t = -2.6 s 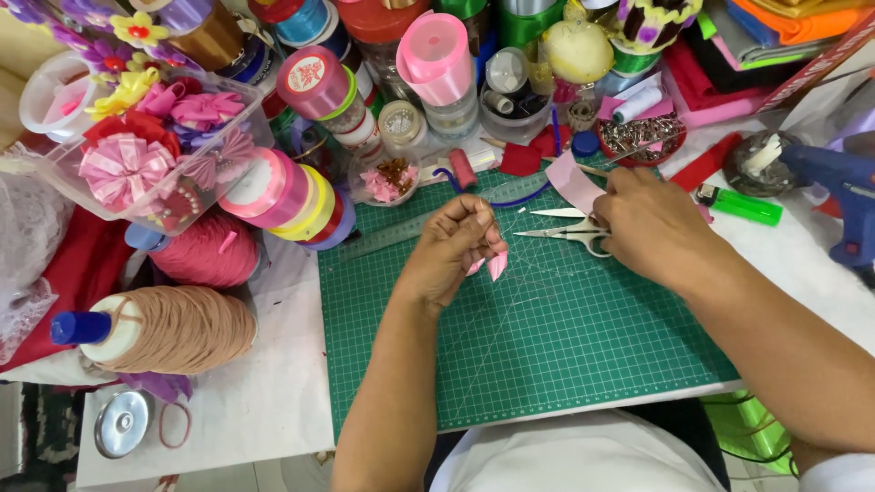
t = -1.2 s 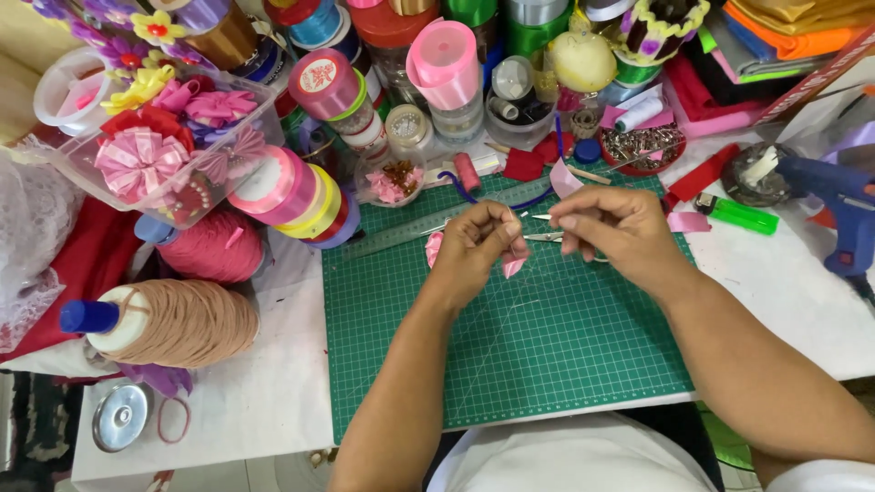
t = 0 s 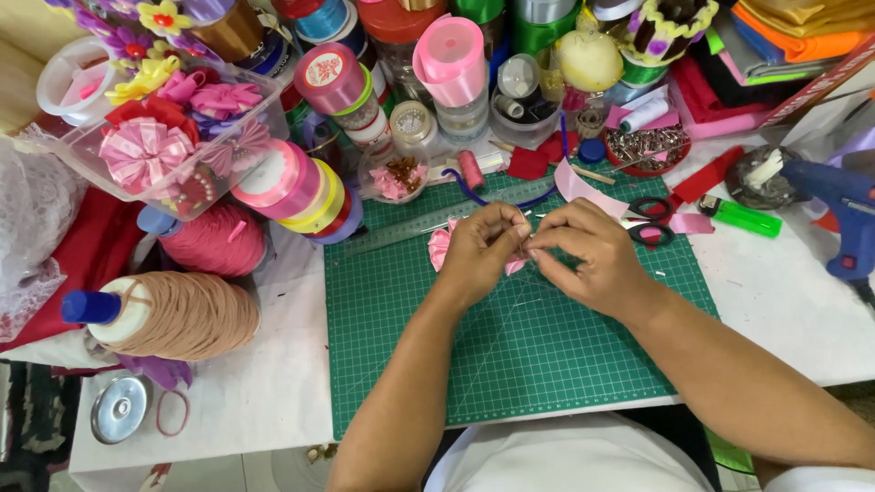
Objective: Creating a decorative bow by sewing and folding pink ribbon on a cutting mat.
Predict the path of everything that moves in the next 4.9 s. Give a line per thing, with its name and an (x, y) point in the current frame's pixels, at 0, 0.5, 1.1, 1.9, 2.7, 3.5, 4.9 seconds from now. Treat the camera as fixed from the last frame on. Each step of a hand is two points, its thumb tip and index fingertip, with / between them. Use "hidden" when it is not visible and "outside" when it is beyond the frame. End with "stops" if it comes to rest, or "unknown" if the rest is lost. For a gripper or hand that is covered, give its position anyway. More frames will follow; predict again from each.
small folded pink ribbon petal: (515, 264) (521, 263) (526, 266) (527, 264) (529, 269) (526, 259) (555, 243)
left hand: (531, 225)/(530, 228) (534, 240)/(538, 238) (536, 251)/(523, 218) (530, 240)/(538, 230) (525, 233)/(532, 234) (527, 235)/(532, 229) (516, 212)/(528, 219)
right hand: (532, 242)/(529, 245) (539, 255)/(517, 199) (534, 256)/(532, 249) (539, 232)/(536, 232) (538, 238)/(540, 238) (538, 240)/(540, 239) (566, 222)/(545, 228)

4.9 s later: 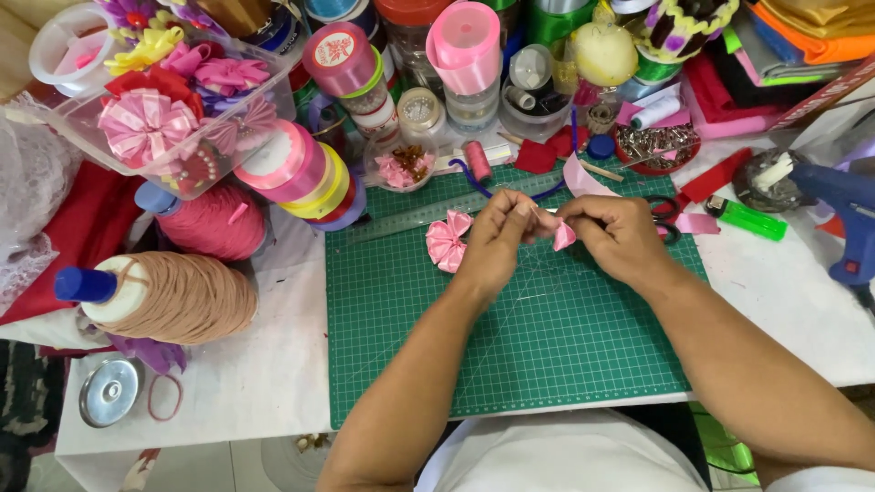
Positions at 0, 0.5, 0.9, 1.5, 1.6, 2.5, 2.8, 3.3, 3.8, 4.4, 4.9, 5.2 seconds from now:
small folded pink ribbon petal: (563, 236) (578, 239) (565, 236) (534, 256) (544, 249) (552, 265) (551, 277) (546, 257) (540, 244) (550, 265) (547, 253) (549, 256)
left hand: (525, 204)/(537, 211) (534, 207)/(543, 220) (526, 202)/(536, 212) (528, 209)/(536, 211) (532, 208)/(538, 211) (548, 227)/(538, 210) (555, 230)/(535, 205) (552, 223)/(533, 204) (543, 218)/(539, 217) (558, 240)/(558, 240) (546, 221)/(548, 224) (550, 221)/(552, 223)
right hand: (575, 216)/(554, 222) (590, 210)/(567, 221) (582, 211)/(559, 218) (553, 238)/(546, 227) (550, 238)/(543, 227) (570, 224)/(567, 229) (568, 221)/(569, 234) (562, 213)/(562, 219) (562, 206)/(563, 206) (564, 206)/(568, 203) (574, 219)/(564, 207) (546, 234)/(551, 220)

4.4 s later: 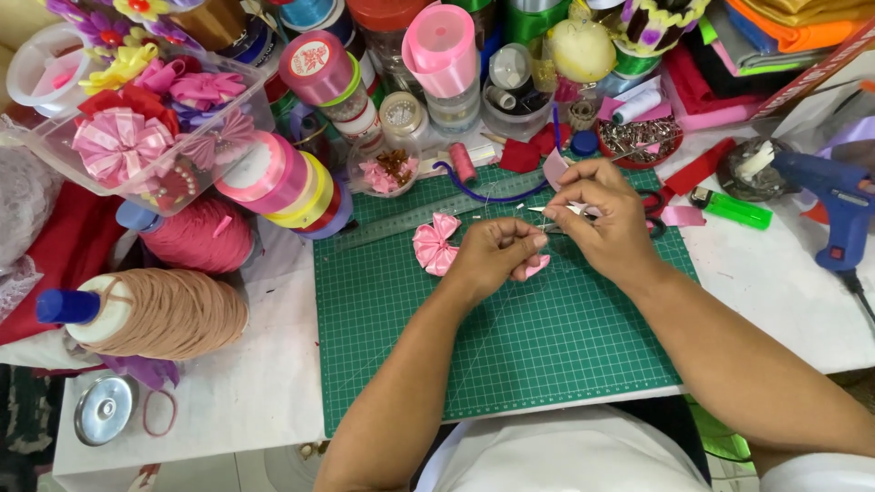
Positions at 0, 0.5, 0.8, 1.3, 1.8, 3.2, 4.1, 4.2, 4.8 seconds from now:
small folded pink ribbon petal: (536, 265) (533, 254) (536, 256) (533, 251) (525, 240) hidden hidden hidden (535, 238)
left hand: (543, 240)/(544, 240) (531, 221)/(533, 224) (535, 221)/(537, 223) (533, 221)/(536, 224) (516, 210)/(520, 213) (544, 239)/(533, 225) (543, 233)/(534, 223) (543, 233)/(533, 224) (530, 226)/(524, 224)
right hand: (547, 206)/(550, 203) (558, 219)/(547, 207) (531, 235)/(536, 221) (530, 236)/(537, 224) (533, 217)/(522, 213) (543, 227)/(539, 231) (542, 227)/(537, 230) (543, 226)/(537, 230) (544, 219)/(539, 222)

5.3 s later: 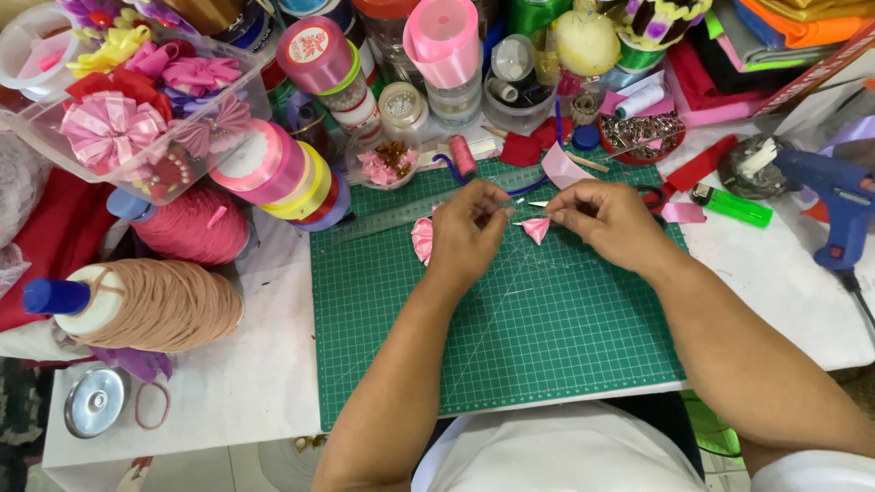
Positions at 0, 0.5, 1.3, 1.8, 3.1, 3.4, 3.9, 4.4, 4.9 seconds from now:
small folded pink ribbon petal: (536, 230) (518, 231) (514, 220) (530, 224) (479, 203) (473, 200) (468, 201) (478, 210) (474, 206)
small white-handled scissors: hidden (560, 224) (560, 224) (560, 224) (560, 224) (580, 213) (552, 231) (559, 238) (569, 223)
left hand: (510, 210)/(507, 203) (468, 204)/(477, 187) (546, 219)/(529, 193) (562, 247)/(555, 209) (497, 204)/(489, 182) (487, 198)/(477, 175) (478, 200)/(464, 162) (494, 211)/(485, 170) (496, 209)/(480, 173)
right hand: (554, 219)/(549, 214) (574, 221)/(566, 221) (530, 227)/(530, 234) (561, 207)/(554, 207) (603, 232)/(601, 220) (607, 229)/(611, 218) (574, 256)/(583, 251) (572, 260)/(590, 262) (586, 240)/(594, 226)

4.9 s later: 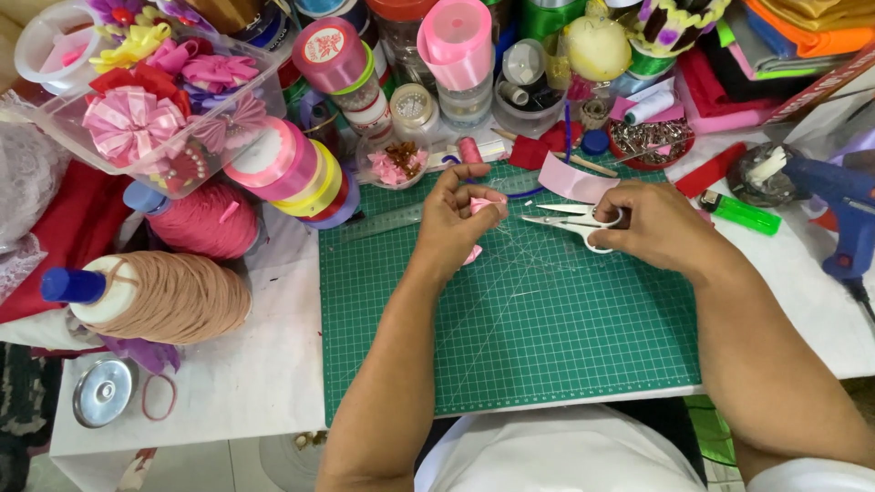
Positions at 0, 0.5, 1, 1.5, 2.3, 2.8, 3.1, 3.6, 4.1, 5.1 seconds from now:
small folded pink ribbon petal: (483, 206) (528, 227) (536, 216) (553, 209) (556, 205) (553, 214) (554, 223) (556, 227) (555, 215) (564, 214)
left hand: (504, 209)/(489, 173) (551, 235)/(538, 175) (527, 231)/(543, 180) (545, 221)/(558, 198) (549, 217)/(555, 213) (550, 213)/(548, 196) (553, 219)/(553, 207) (545, 219)/(548, 211) (563, 230)/(545, 206) (555, 227)/(531, 185)
right hand: (593, 242)/(601, 229) (546, 230)/(544, 206) (545, 226)/(546, 214) (556, 212)/(553, 183) (555, 216)/(552, 194) (560, 220)/(558, 202) (558, 220)/(555, 207) (569, 225)/(556, 209) (566, 217)/(560, 196) (570, 217)/(568, 196)

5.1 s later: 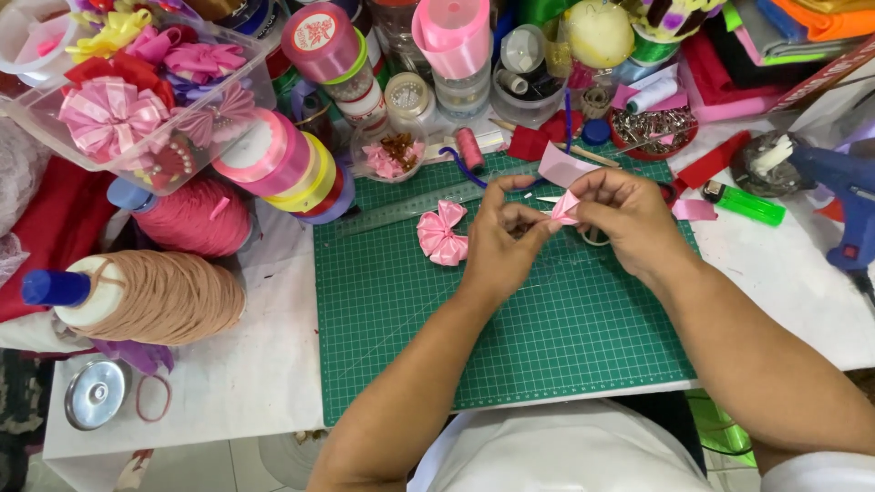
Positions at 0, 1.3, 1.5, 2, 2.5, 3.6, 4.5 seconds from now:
small folded pink ribbon petal: (565, 209) (580, 193) (554, 244) (562, 242) (569, 241) stops
pink ribbon flower bow: (442, 234) (442, 234) (442, 234) (444, 237) (446, 252) (476, 287) (510, 318)
sewing needle with thread: (524, 287) (524, 287) (524, 287) (524, 287) (517, 290) (610, 167) (569, 210)
left hand: (555, 222)/(531, 179) (427, 189)/(415, 155) (465, 224)/(442, 195) (445, 264)/(442, 210) (458, 236)/(440, 208) (472, 275)/(478, 233) (576, 252)/(570, 233)
right hand: (570, 211)/(569, 191) (586, 198)/(590, 173) (562, 239)/(555, 229) (538, 285)/(530, 278) (526, 290)/(528, 286) (624, 175)/(622, 168) (575, 213)/(569, 206)

